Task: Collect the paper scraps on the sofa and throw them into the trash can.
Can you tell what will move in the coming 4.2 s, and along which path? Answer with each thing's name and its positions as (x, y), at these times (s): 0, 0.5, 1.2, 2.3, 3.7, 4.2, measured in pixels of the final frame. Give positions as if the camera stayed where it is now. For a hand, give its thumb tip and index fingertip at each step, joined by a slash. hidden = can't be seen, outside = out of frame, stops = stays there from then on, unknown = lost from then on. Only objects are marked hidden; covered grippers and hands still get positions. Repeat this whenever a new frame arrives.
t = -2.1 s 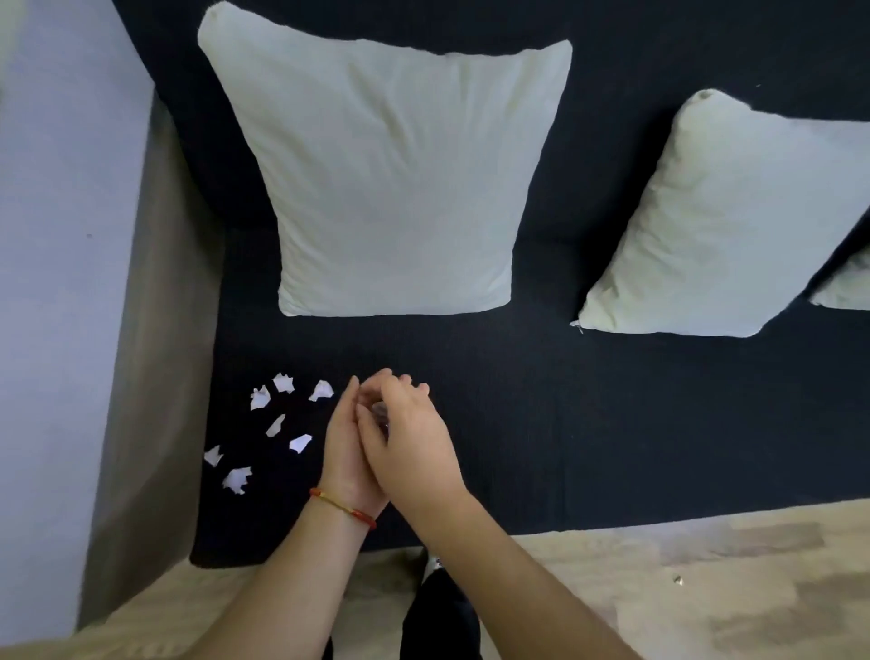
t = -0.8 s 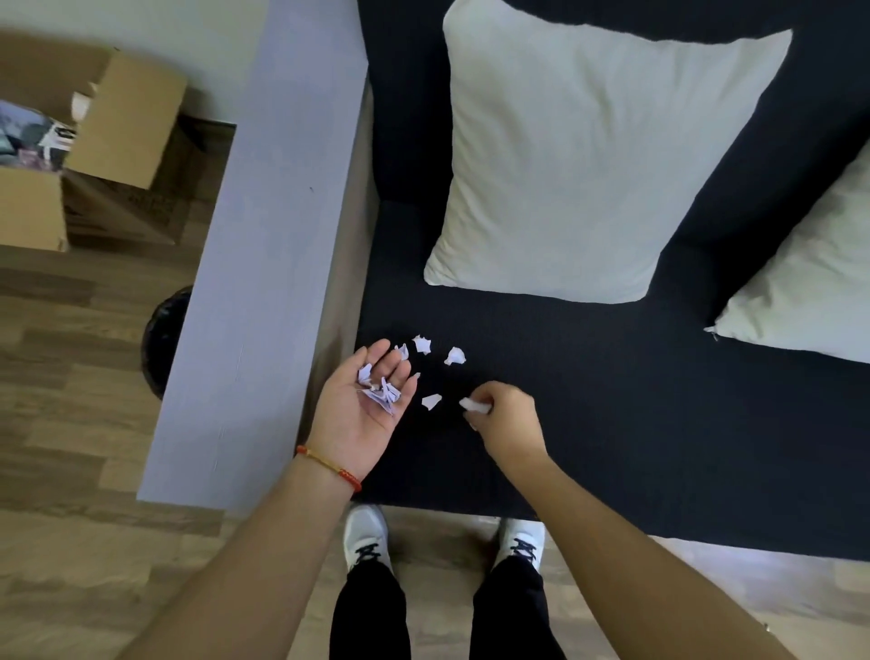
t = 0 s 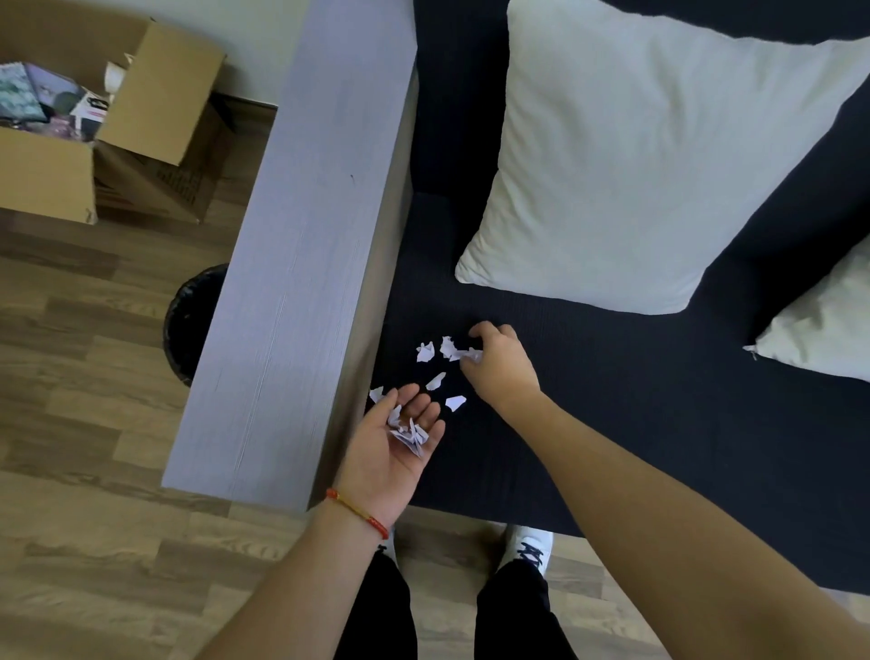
bunch of white paper scraps: (409, 433) (400, 441) (427, 389) (508, 357) (397, 479) (381, 517)
left hand: (399, 392)/(423, 390) (391, 403)/(412, 398) (420, 355)/(444, 353) (502, 323)/(537, 328) (381, 448)/(410, 440) (353, 480)/(394, 473)
right hand: (470, 356)/(475, 331) (428, 380)/(421, 333) (485, 331)/(481, 330) (580, 287)/(546, 302) (460, 402)/(453, 393) (386, 408)/(385, 383)

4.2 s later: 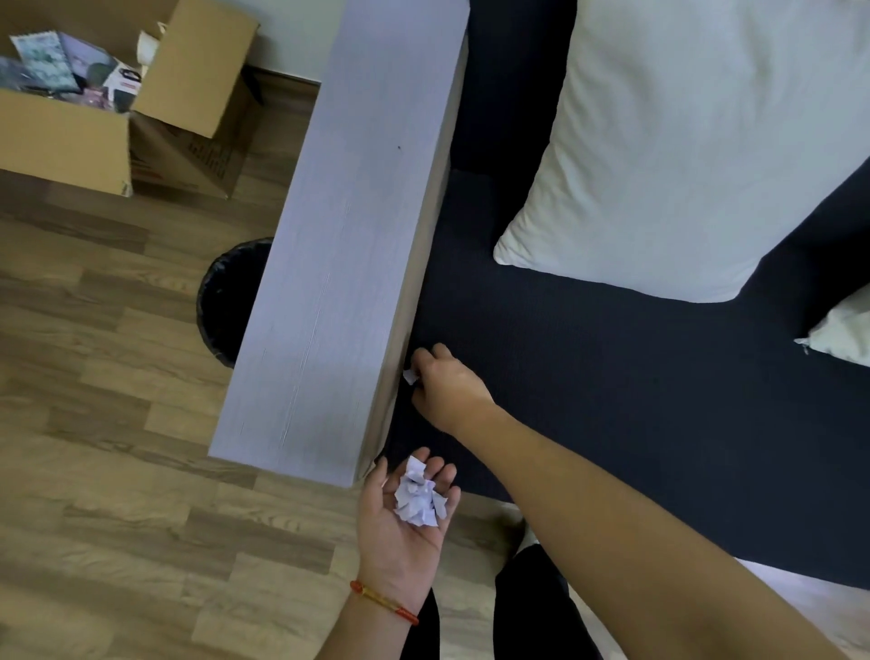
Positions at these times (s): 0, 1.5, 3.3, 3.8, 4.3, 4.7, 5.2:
bunch of white paper scraps: (419, 497) (419, 451) hidden hidden outside (202, 307) (203, 264)
white paper scrap: (411, 376) (409, 401) hidden hidden hidden hidden hidden
left hand: (391, 459)/(432, 454) (399, 415)/(429, 408) unknown
right hand: (420, 389)/(419, 364) (433, 377)/(427, 375) unknown

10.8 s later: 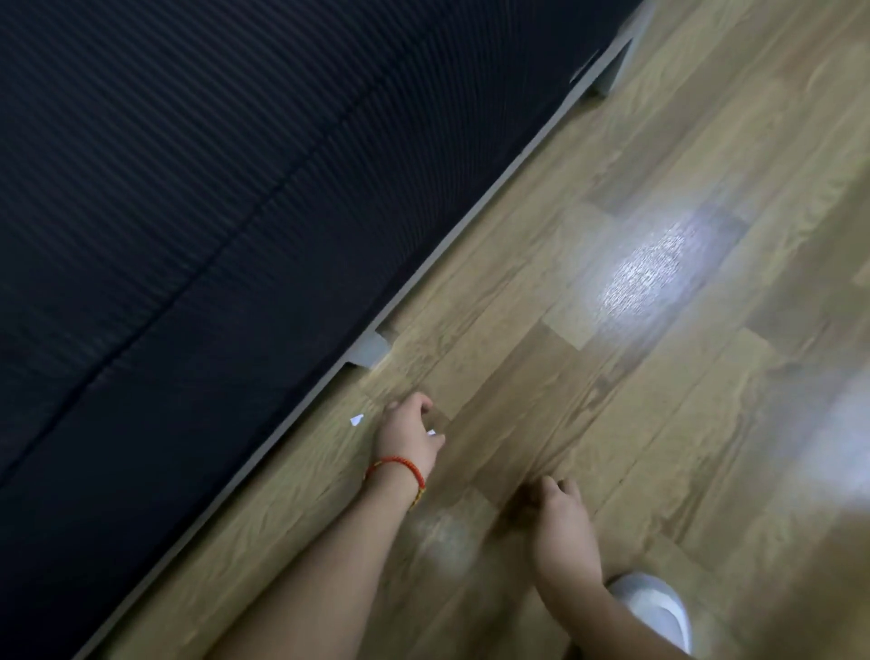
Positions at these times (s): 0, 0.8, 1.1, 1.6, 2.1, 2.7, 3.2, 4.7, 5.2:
tiny white paper scrap: hidden (555, 509) (541, 529) (500, 593) hidden outside outside hidden hidden
tiny white paper scrap: (431, 433) (357, 417) hidden hidden hidden hidden hidden hidden hidden
left hand: (440, 435)/(433, 411) (360, 422)/(349, 406) (358, 423)/(369, 423) (464, 639)/outside unknown
right hand: (548, 520)/(528, 507) (557, 514)/(554, 510) (557, 509)/(555, 510) (493, 630)/(495, 638) unknown

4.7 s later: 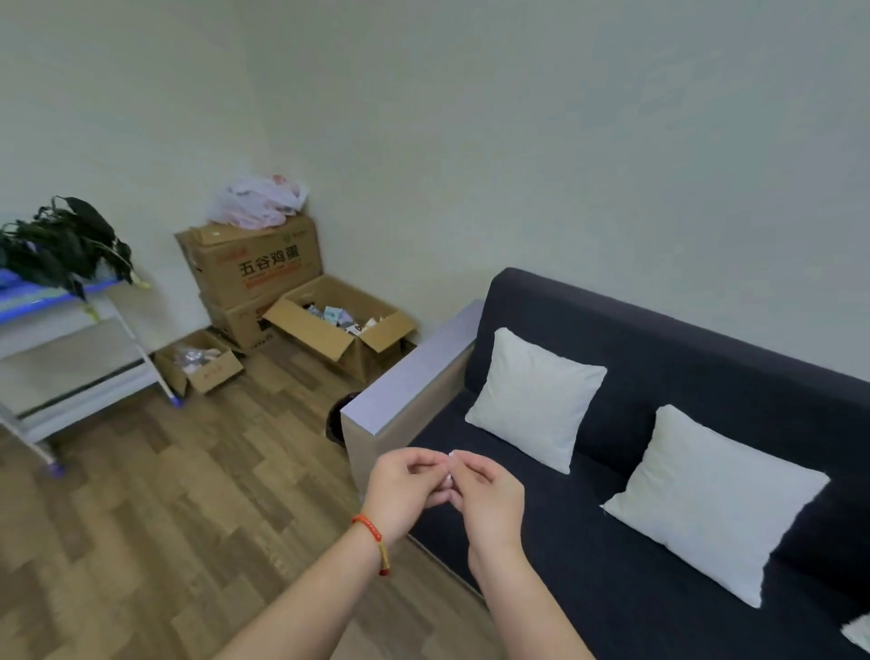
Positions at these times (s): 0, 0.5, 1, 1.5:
tiny white paper scrap: (450, 469) (337, 386) (333, 350) (343, 401)
left hand: (443, 469)/(453, 466) (336, 396)/(339, 389) (326, 359)/(331, 355) (336, 397)/(338, 399)
right hand: (451, 466)/(453, 458) (334, 391)/(325, 384) (331, 350)/(328, 346) (357, 402)/(354, 394)

